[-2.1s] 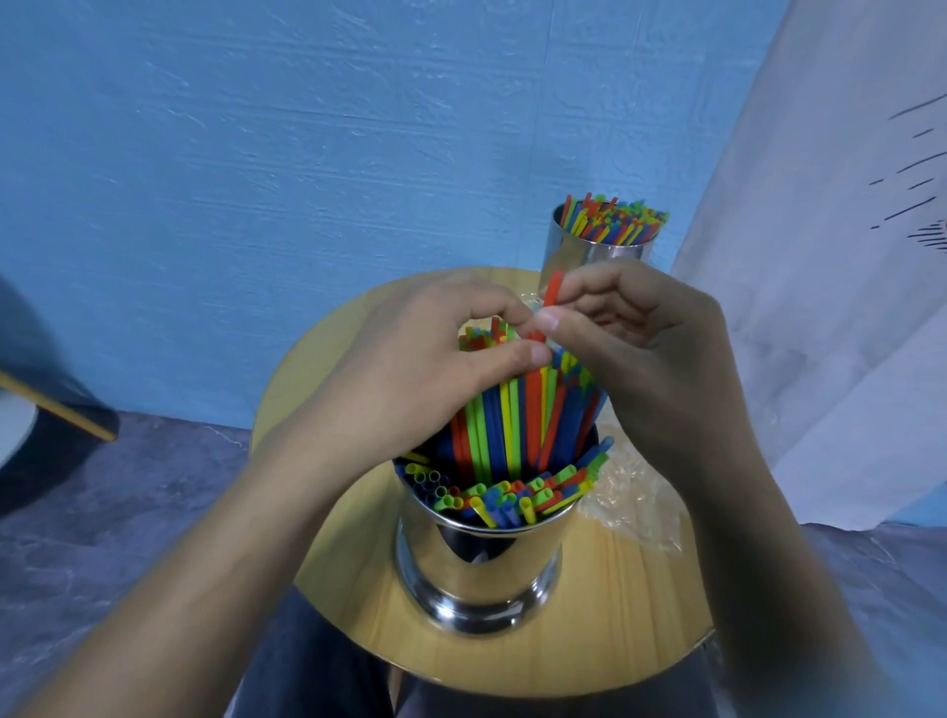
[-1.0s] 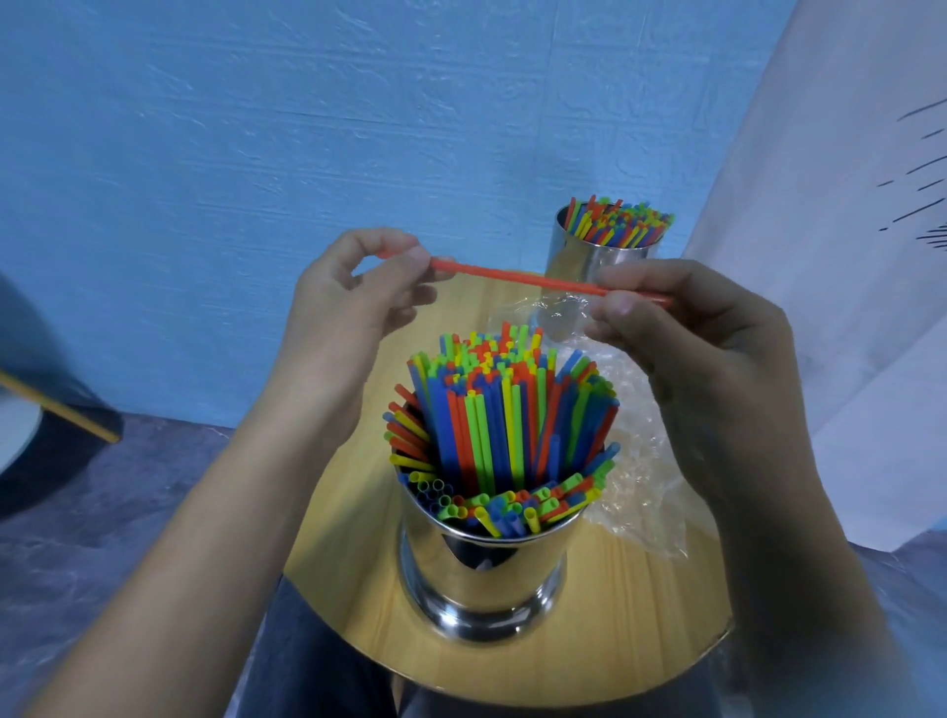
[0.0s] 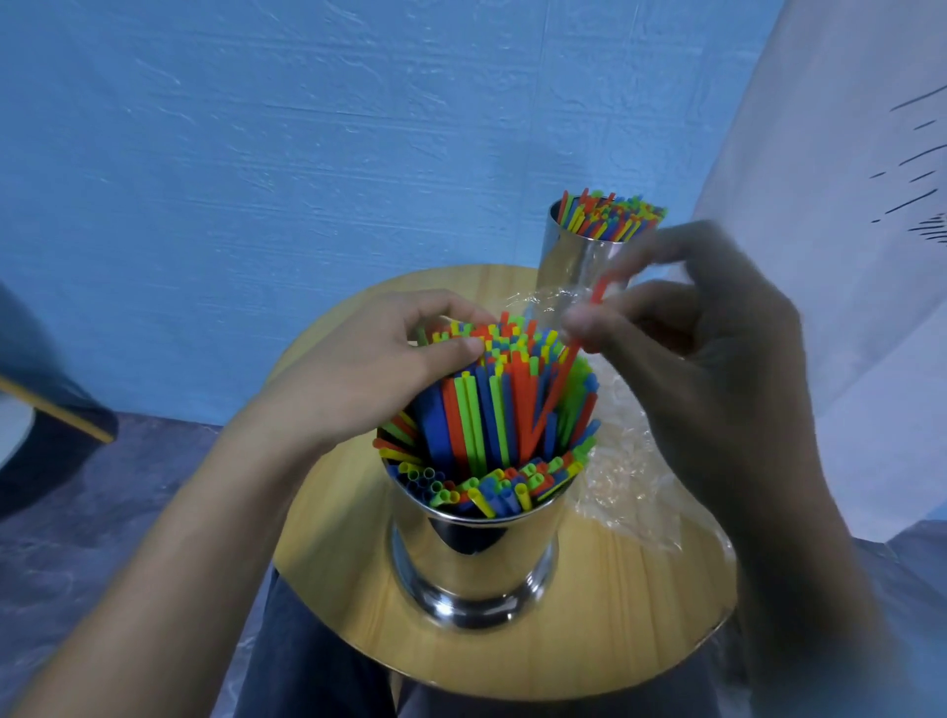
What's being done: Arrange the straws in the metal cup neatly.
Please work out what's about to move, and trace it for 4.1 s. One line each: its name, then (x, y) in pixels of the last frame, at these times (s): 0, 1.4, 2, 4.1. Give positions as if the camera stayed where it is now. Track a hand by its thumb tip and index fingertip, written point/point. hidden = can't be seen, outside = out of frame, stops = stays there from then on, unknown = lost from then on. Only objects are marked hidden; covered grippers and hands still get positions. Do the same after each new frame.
bunch of colorful straws: (488, 415) (490, 429) stops
blue straw: hidden hidden (516, 360) (627, 353)
left hand: (487, 341)/(506, 328) (537, 363)/(533, 332) (527, 307)/(534, 305) (505, 347)/(519, 294)
right hand: (551, 312)/(594, 286) (543, 360)/(526, 368) (540, 351)/(531, 354) (656, 311)/(717, 239)

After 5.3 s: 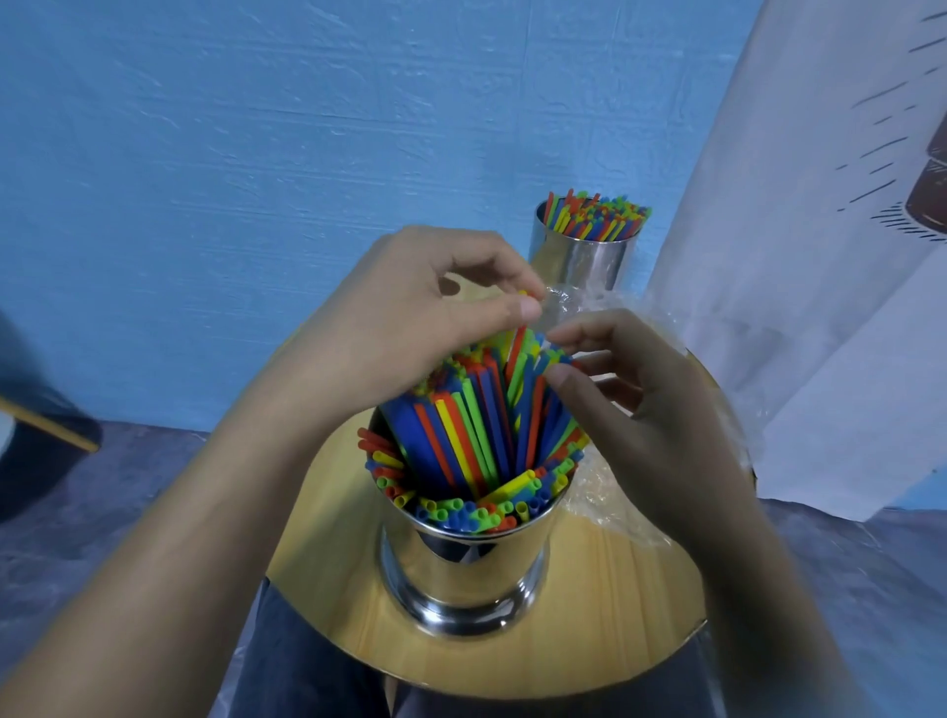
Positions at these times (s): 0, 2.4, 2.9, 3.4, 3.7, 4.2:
footed metal cup: (465, 563) (465, 563) (435, 547) (448, 580) stops
bunch of colorful straws: (476, 432) (475, 425) (453, 411) (472, 445) (469, 445) (475, 424)
left hand: (535, 300)/(543, 294) (460, 385)/(467, 323) (455, 351)/(417, 320) (520, 405)/(521, 328) (520, 378)/(495, 353) (492, 338)/(472, 315)

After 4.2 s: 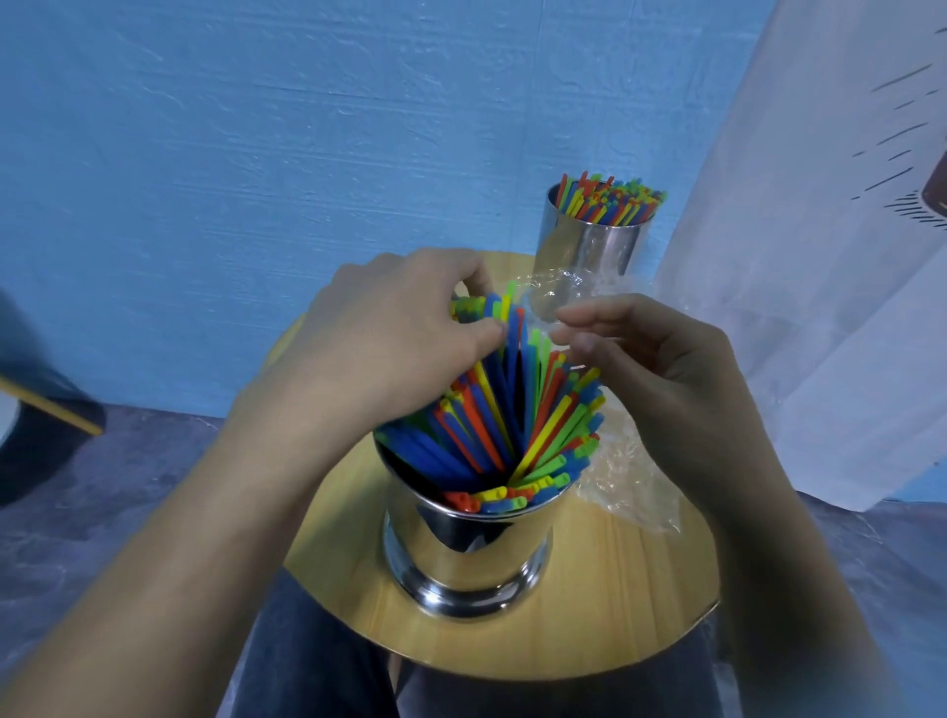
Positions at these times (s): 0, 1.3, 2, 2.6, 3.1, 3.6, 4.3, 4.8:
footed metal cup: (469, 543) (469, 543) (469, 543) (469, 543) (493, 565) stops
bunch of colorful straws: (490, 407) (476, 415) (476, 415) (479, 418) (505, 426) stops
blue straw: hidden (491, 260) (556, 264) (595, 341) hidden hidden hidden hidden
left hand: (508, 320)/(487, 297) (464, 170)/(474, 132) (416, 214)/(408, 225) (502, 345)/(524, 321) (517, 351)/(524, 341) (550, 356)/(535, 343) (560, 327)/(560, 314) (554, 329)/(559, 323)
right hand: (586, 333)/(562, 317) (568, 337)/(535, 341) (631, 297)/(634, 277) (639, 278)/(655, 251) (549, 361)/(548, 326) (543, 366)/(539, 365) (566, 340)/(553, 341) (553, 351)/(546, 353)

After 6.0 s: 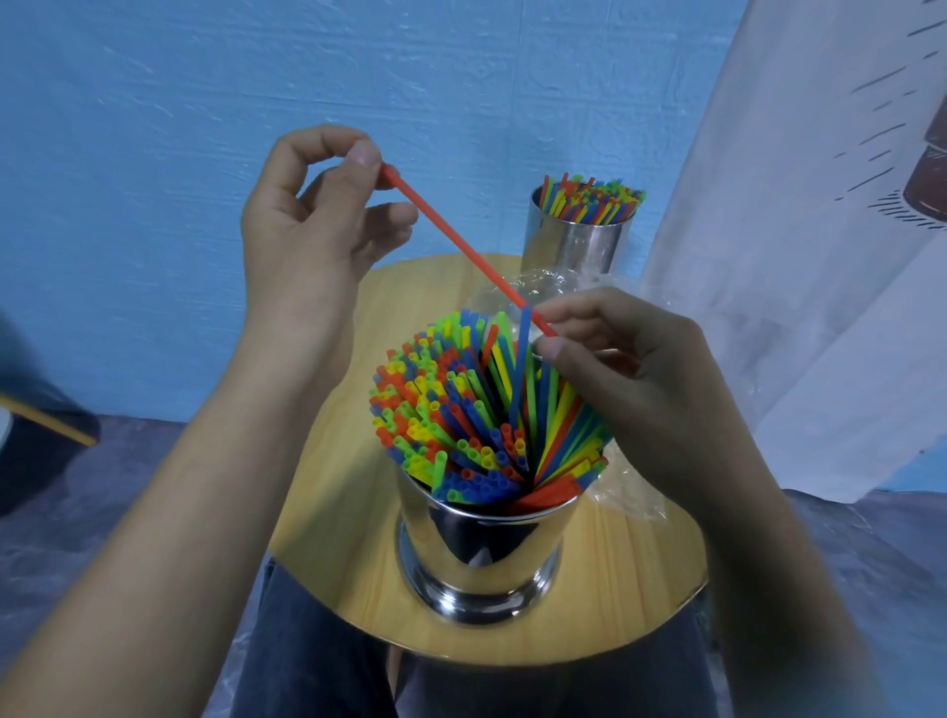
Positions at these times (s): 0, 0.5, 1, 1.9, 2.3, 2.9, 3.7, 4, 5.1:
footed metal cup: (481, 548) (481, 548) (481, 548) (481, 548) (497, 598) (484, 548) stops
bunch of colorful straws: (488, 415) (488, 415) (488, 415) (482, 418) (511, 455) (500, 428) (488, 426) (489, 424) (492, 418)
red straw: (471, 253) (605, 264) (666, 315) hidden hidden hidden hidden hidden hidden
left hand: (372, 159)/(366, 162) (444, 273)/(443, 284) (538, 333)/(556, 315) (500, 319)/(519, 329) (508, 386)/(536, 359) (511, 351)/(511, 349) (541, 351)/(534, 341) (545, 348)/(542, 337) (466, 201)/(470, 192)
right hand: (548, 338)/(530, 322) (720, 253)/(703, 243) (752, 250)/(734, 252) (596, 364)/(571, 345) (557, 370)/(540, 366) (589, 340)/(553, 355) (553, 352)/(536, 355) (556, 329)/(545, 342) (564, 342)/(552, 328)

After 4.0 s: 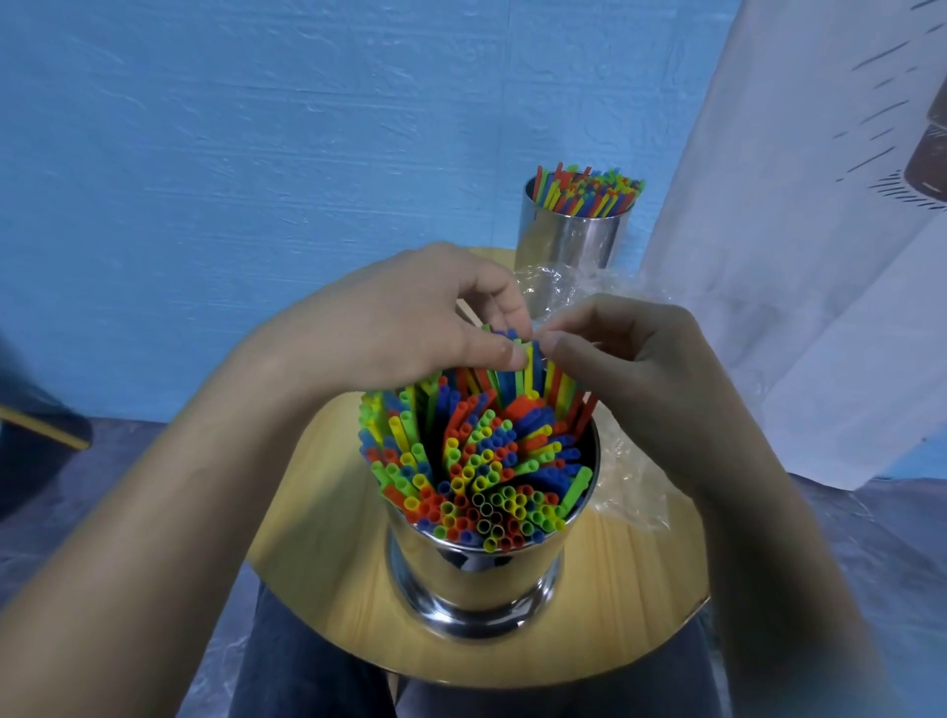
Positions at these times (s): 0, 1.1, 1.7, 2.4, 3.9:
blue straw: hidden (491, 278) (537, 260) (626, 327) hidden
left hand: (538, 359)/(535, 347) (449, 200)/(452, 190) (399, 241)/(392, 257) (482, 329)/(517, 329) (550, 374)/(531, 376)
right hand: (550, 336)/(538, 352) (559, 351)/(546, 337) (632, 294)/(623, 279) (684, 278)/(702, 231) (576, 380)/(546, 380)

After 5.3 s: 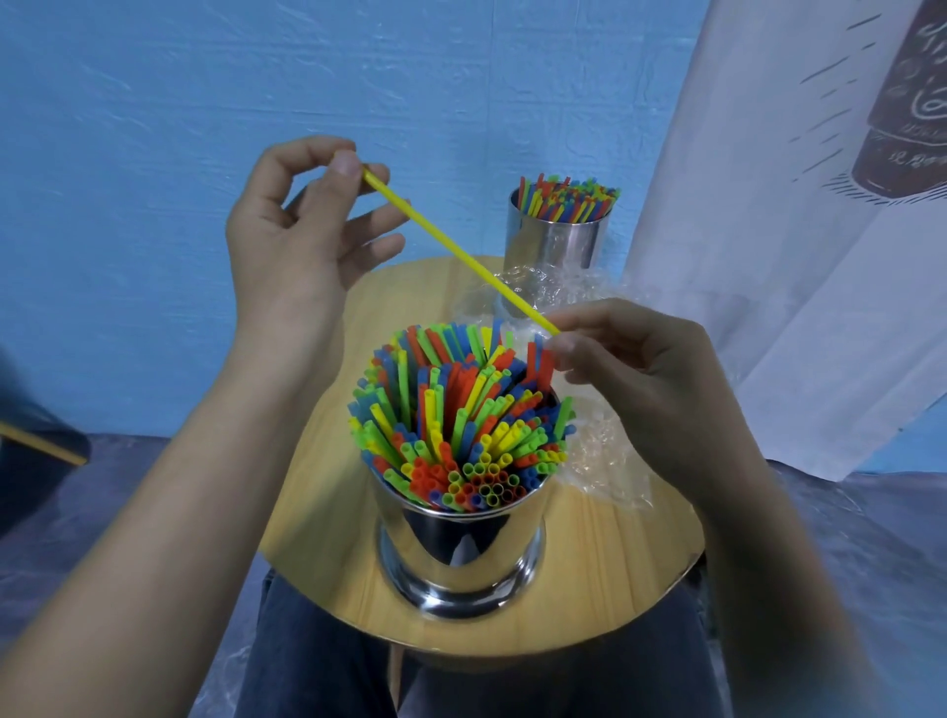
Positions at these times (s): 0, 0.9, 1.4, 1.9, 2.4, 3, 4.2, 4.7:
footed metal cup: (462, 546) (462, 546) (462, 546) (462, 546) (462, 546) (462, 546) (458, 502) (452, 535)
bunch of colorful straws: (462, 419) (462, 419) (462, 419) (462, 419) (462, 419) (462, 419) (469, 386) (456, 412)
yellow straw: (460, 253) (657, 294) (524, 367) hidden hidden hidden hidden hidden
blue straw: hidden (500, 331) (508, 335) (452, 251) (508, 260) (607, 288) hidden hidden
left hand: (348, 160)/(351, 161) (525, 343)/(536, 343) (517, 303)/(517, 308) (394, 124)/(397, 151) (367, 192)/(369, 222) (473, 322)/(496, 309) (402, 315)/(460, 307) (469, 339)/(475, 307)
right hand: (557, 341)/(542, 331) (692, 264)/(672, 250) (560, 321)/(551, 313) (542, 335)/(524, 333) (606, 299)/(582, 279) (687, 251)/(676, 249) (559, 336)/(541, 333) (535, 341)/(518, 326)

